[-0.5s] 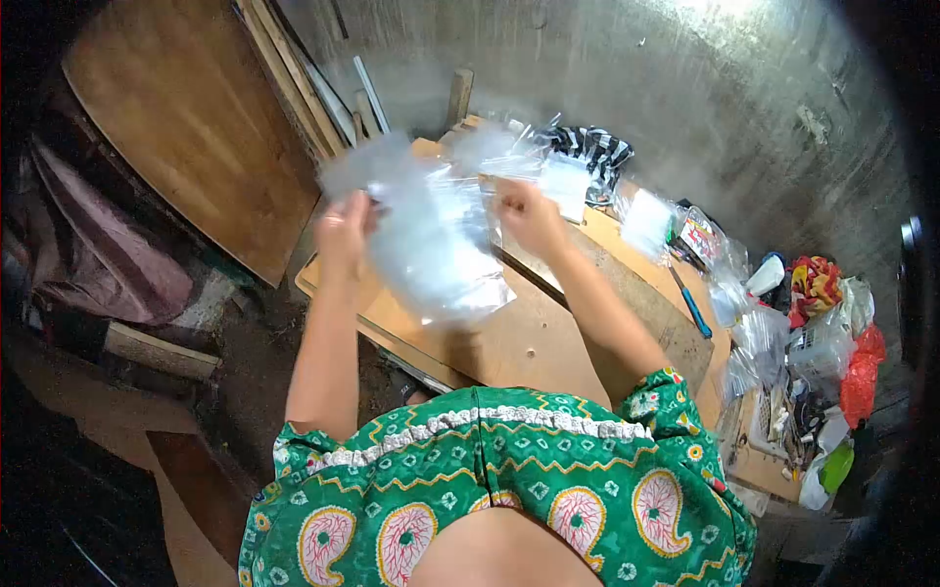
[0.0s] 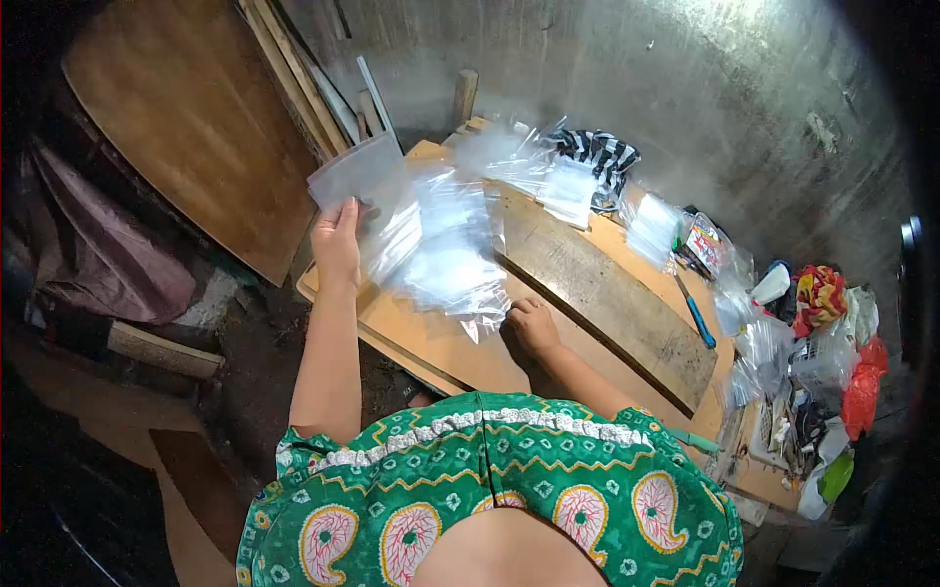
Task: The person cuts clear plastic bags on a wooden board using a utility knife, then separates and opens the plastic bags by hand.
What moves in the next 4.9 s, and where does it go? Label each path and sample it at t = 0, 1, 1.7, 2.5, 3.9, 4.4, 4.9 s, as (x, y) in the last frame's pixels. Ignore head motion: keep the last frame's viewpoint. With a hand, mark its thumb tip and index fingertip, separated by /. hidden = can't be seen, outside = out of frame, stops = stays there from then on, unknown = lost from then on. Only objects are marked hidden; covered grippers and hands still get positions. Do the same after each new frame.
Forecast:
stack of clear plastic bags: (374, 205) (454, 251) (354, 206) (446, 223) (376, 225) (385, 236) (460, 224)
clear plastic bag: (473, 301) (467, 267) hidden hidden hidden hidden hidden
clear plastic bag: hidden hidden (459, 293) (453, 226) hidden hidden hidden
clear plastic bag: hidden hidden hidden (459, 321) (490, 335) (485, 323) (470, 240)
left hand: (349, 200)/(359, 196) (435, 212)/(453, 215) (327, 196)/(335, 191) (427, 196)/(437, 196) (340, 213)/(342, 203) (350, 219)/(354, 213) (419, 198)/(430, 195)
right hand: (513, 320)/(512, 317) (493, 180)/(491, 176) (497, 317)/(495, 308) (491, 178)/(491, 174) (524, 347)/(524, 334) (508, 327)/(510, 325) (467, 162)/(475, 164)

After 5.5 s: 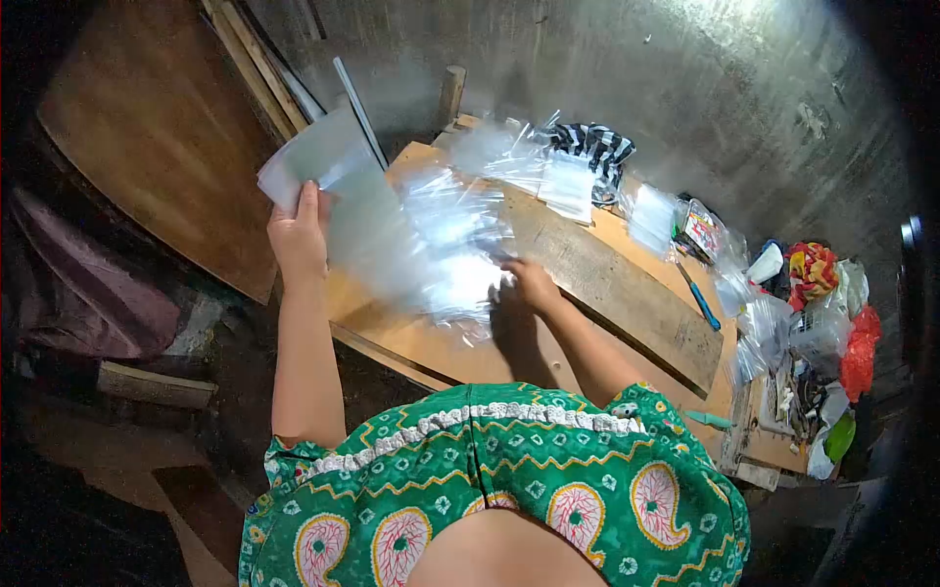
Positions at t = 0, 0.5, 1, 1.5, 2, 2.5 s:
stack of clear plastic bags: (345, 203) (359, 200) (431, 214) (401, 207) (375, 187) (428, 201)
clear plastic bag: (464, 282) (472, 276) (439, 221) hidden hidden hidden
clear plastic bag: hidden hidden hidden hidden (463, 310) (436, 201)
left hand: (310, 183)/(316, 177) (329, 188)/(332, 181) (405, 180)/(413, 180) (367, 175)/(375, 179) (342, 181)/(346, 177) (396, 174)/(402, 177)
right hand: (509, 279)/(503, 262) (516, 273)/(516, 268) (454, 159)/(457, 154) (463, 186)/(469, 177) (495, 333)/(489, 328) (467, 183)/(469, 179)

